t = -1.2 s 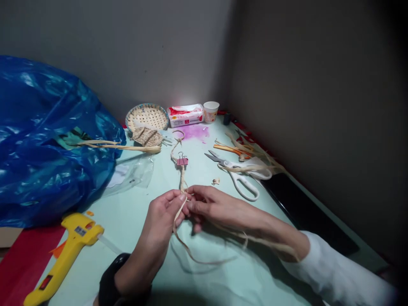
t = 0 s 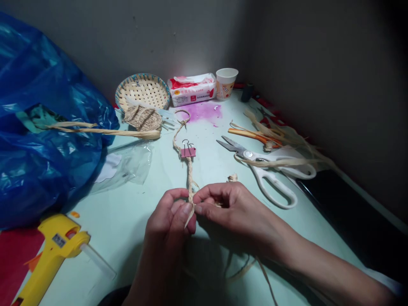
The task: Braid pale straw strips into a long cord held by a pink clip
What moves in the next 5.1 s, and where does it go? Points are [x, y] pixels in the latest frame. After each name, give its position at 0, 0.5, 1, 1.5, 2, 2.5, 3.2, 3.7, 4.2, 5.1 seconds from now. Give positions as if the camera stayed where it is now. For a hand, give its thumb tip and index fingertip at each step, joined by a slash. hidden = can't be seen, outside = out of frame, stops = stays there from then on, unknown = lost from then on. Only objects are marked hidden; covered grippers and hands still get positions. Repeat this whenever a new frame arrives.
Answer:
left hand: [194, 198]/[190, 197] [194, 199]/[190, 196] [189, 205]/[191, 209] [187, 206]/[187, 217] [194, 209]/[196, 217] [191, 206]/[193, 219] [186, 204]/[183, 225] [191, 215]/[185, 236] [192, 208]/[191, 217] [190, 239]/[205, 227]
right hand: [194, 208]/[192, 213] [193, 205]/[192, 214] [198, 208]/[200, 213] [200, 211]/[201, 214] [200, 208]/[200, 213] [198, 201]/[202, 210] [196, 202]/[200, 211] [197, 204]/[199, 212] [194, 204]/[200, 211] [203, 209]/[205, 215]

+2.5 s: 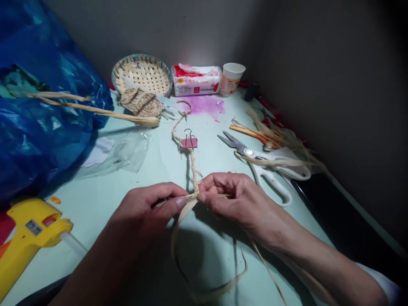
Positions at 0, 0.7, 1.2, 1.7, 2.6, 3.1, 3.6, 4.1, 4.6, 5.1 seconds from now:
left hand: [191, 197]/[192, 211] [186, 195]/[180, 217] [190, 207]/[183, 228] [192, 199]/[189, 208] [187, 232]/[204, 219] unknown
right hand: [199, 193]/[201, 203] [197, 194]/[200, 203] [197, 196]/[198, 204] [194, 196]/[199, 204] [202, 201]/[204, 208] [205, 204]/[203, 207] [200, 196]/[201, 203] [198, 196]/[198, 203] [194, 197]/[196, 203] [198, 202]/[200, 205]

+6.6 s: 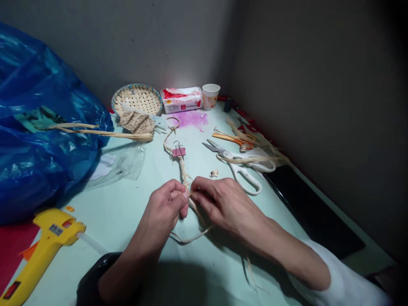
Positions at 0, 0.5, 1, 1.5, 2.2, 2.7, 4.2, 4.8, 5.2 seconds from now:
long pale straw strip: [252, 159] [252, 159] [252, 159] [252, 159] [252, 159] [252, 159] [252, 159] [236, 160] [231, 157]
left hand: [191, 190]/[186, 199] [194, 191]/[185, 197] [190, 192]/[183, 196] [189, 196]/[183, 189] [181, 201]/[183, 191] [183, 218]/[190, 217] [196, 191]/[193, 205] [194, 191]/[190, 205] [194, 192]/[185, 204]
right hand: [199, 195]/[198, 202] [198, 216]/[190, 215] [195, 233]/[184, 221] [183, 191]/[187, 203] [189, 193]/[183, 209] [188, 195]/[183, 212] [204, 201]/[198, 194] [247, 163]/[239, 167] [234, 159]/[229, 163]

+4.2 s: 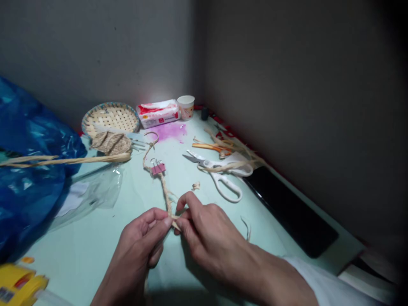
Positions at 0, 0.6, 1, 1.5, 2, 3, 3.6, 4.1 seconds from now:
long pale straw strip: [232, 166] [215, 169] [211, 167] [214, 186] [221, 193] [237, 217] [237, 219] [238, 211]
left hand: [175, 212]/[174, 227] [172, 212]/[171, 228] [170, 215]/[165, 228] [172, 214]/[167, 226] [172, 214]/[170, 224] stops
right hand: [184, 221]/[178, 214] [222, 173]/[217, 178] [210, 170]/[206, 175] [177, 211]/[183, 219] [177, 216]/[178, 218] [178, 218]/[175, 224] [177, 216]/[172, 218] [177, 218]/[180, 224]

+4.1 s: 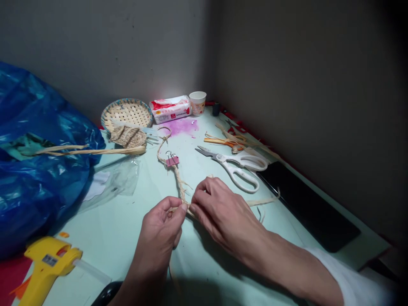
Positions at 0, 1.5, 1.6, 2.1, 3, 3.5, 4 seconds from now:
braided pale straw cord: [181, 190] [179, 196] [178, 198] [178, 195] [180, 199] [181, 200] [186, 204]
long pale straw strip: [252, 203] [216, 220] [216, 222] [210, 276] hidden hidden hidden
left hand: [190, 201]/[187, 212] [188, 210]/[183, 214] [188, 209]/[182, 214] [185, 210]/[185, 213] [178, 222]/[181, 234] [181, 232]/[185, 237] [170, 236]/[173, 229]
right hand: [194, 206]/[196, 212] [183, 269]/[179, 254] [186, 281]/[181, 263] [179, 212]/[185, 226] [188, 212]/[197, 234] [187, 217]/[193, 238] [187, 218]/[190, 234]

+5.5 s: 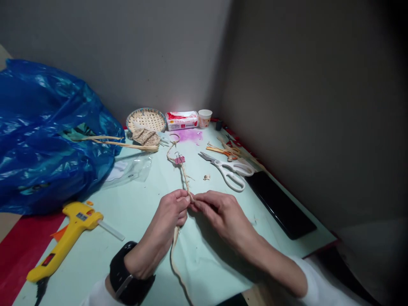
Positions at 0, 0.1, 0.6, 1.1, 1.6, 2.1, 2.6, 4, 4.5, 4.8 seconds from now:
left hand: [196, 197]/[193, 201] [195, 196]/[192, 203] [194, 199]/[190, 210] [192, 200]/[188, 210] [183, 206]/[191, 209] [189, 221]/[196, 222] [188, 197]/[189, 197] [194, 201]/[187, 209] [197, 204]/[190, 215] [194, 205]/[189, 217]
right hand: [198, 203]/[192, 209] [201, 208]/[193, 207] [204, 225]/[199, 223] [188, 198]/[192, 210] [192, 199]/[196, 214] [189, 197]/[181, 205] [194, 198]/[194, 210] [200, 201]/[198, 214] [204, 228]/[198, 231] [210, 214]/[206, 219]

